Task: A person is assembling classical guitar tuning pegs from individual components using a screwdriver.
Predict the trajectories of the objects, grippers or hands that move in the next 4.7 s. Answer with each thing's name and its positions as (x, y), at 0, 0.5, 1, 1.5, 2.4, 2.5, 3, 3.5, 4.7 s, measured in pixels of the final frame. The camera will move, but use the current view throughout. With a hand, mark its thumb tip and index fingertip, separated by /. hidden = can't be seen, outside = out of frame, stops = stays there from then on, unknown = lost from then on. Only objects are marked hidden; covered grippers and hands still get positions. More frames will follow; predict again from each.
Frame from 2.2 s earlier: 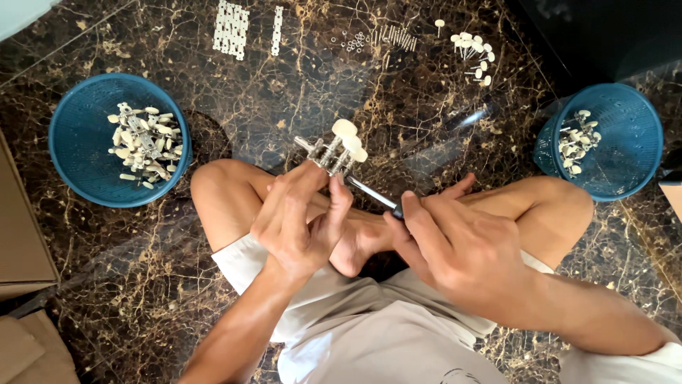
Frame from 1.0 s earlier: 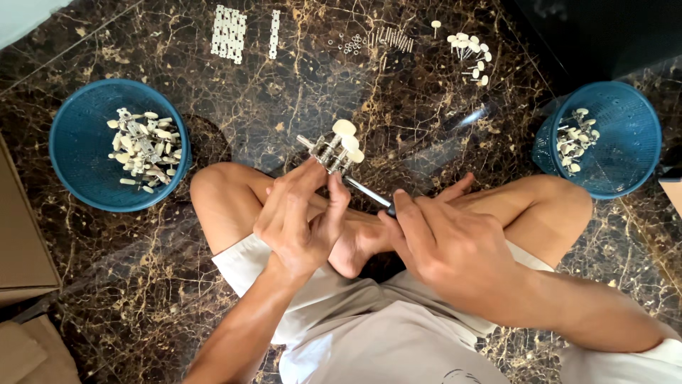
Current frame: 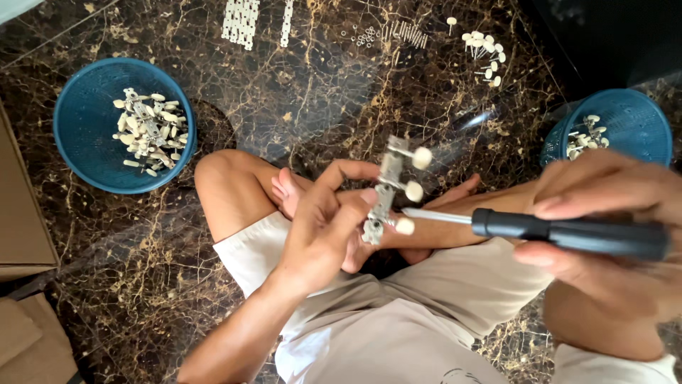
three-peg guitar tuner assembly with cream knobs: (388, 192) (382, 222) (342, 231) (352, 237) (349, 226) (349, 226) (357, 236) (356, 233) (364, 227)
black-handled screwdriver: (506, 224) (482, 182) (437, 243) (432, 244) (422, 226) (415, 226) (426, 240) (432, 235) (433, 222)
left hand: (368, 191)/(378, 177) (380, 231)/(387, 195) (336, 209)/(345, 204) (347, 210)/(359, 206) (327, 201)/(347, 190) (330, 198)/(349, 190) (342, 207)/(362, 205) (340, 203)/(360, 198) (365, 200)/(371, 198)
right hand: (524, 253)/(548, 213) (500, 202)/(490, 139) (441, 252)/(437, 234) (437, 252)/(433, 233) (437, 227)/(405, 215) (451, 240)/(409, 219) (426, 265)/(414, 240) (428, 255)/(418, 218) (436, 231)/(406, 217)

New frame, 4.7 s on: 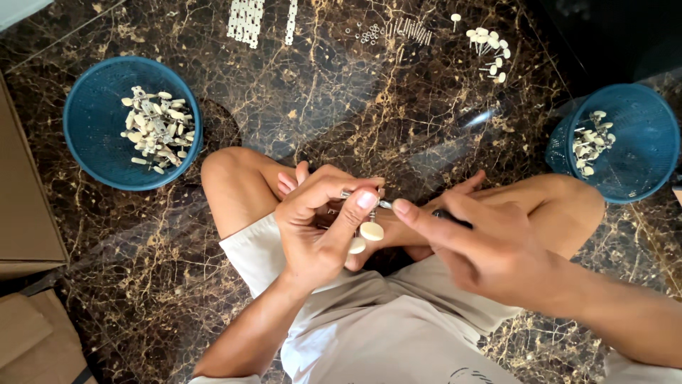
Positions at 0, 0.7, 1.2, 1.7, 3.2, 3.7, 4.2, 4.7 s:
three-peg guitar tuner assembly with cream knobs: (369, 219) (373, 216) (376, 212) (373, 230) (382, 229) (379, 215) (377, 207) (401, 201)
black-handled screwdriver: (437, 214) (442, 215) (450, 217) (445, 238) (446, 229) (446, 214) (482, 218) (447, 199)
left hand: (370, 192)/(375, 190) (376, 189)/(381, 184) (360, 185)/(378, 184) (372, 206)/(382, 197) (380, 212)/(383, 205) (374, 197)/(380, 186) (367, 198)/(370, 174) (396, 205)/(392, 196)
right hand: (440, 224)/(410, 209) (431, 225)/(403, 199) (428, 226)/(410, 218) (433, 251)/(425, 219) (460, 238)/(416, 213) (464, 225)/(411, 198) (448, 226)/(485, 248) (418, 206)/(426, 225)

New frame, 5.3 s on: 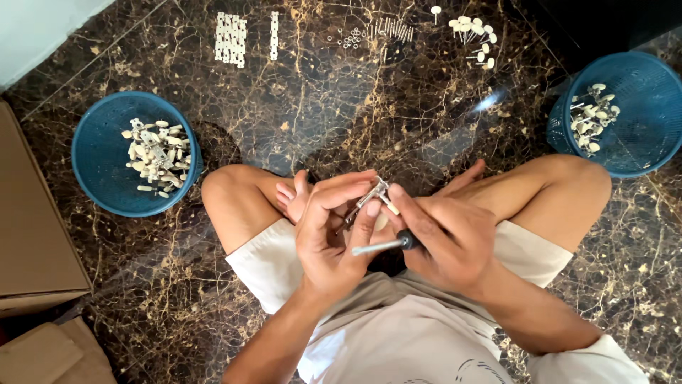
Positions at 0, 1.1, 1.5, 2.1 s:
three-peg guitar tuner assembly with cream knobs: (378, 199) (401, 189) (387, 192) (387, 194)
black-handled screwdriver: (405, 240) (443, 248) (441, 255) (443, 222)
left hand: (374, 209)/(367, 192) (342, 217)/(372, 212) (387, 217)/(404, 221) (387, 222)/(385, 243)
right hand: (397, 217)/(395, 189) (402, 245)/(416, 233) (422, 235)/(416, 227) (417, 239)/(415, 240)

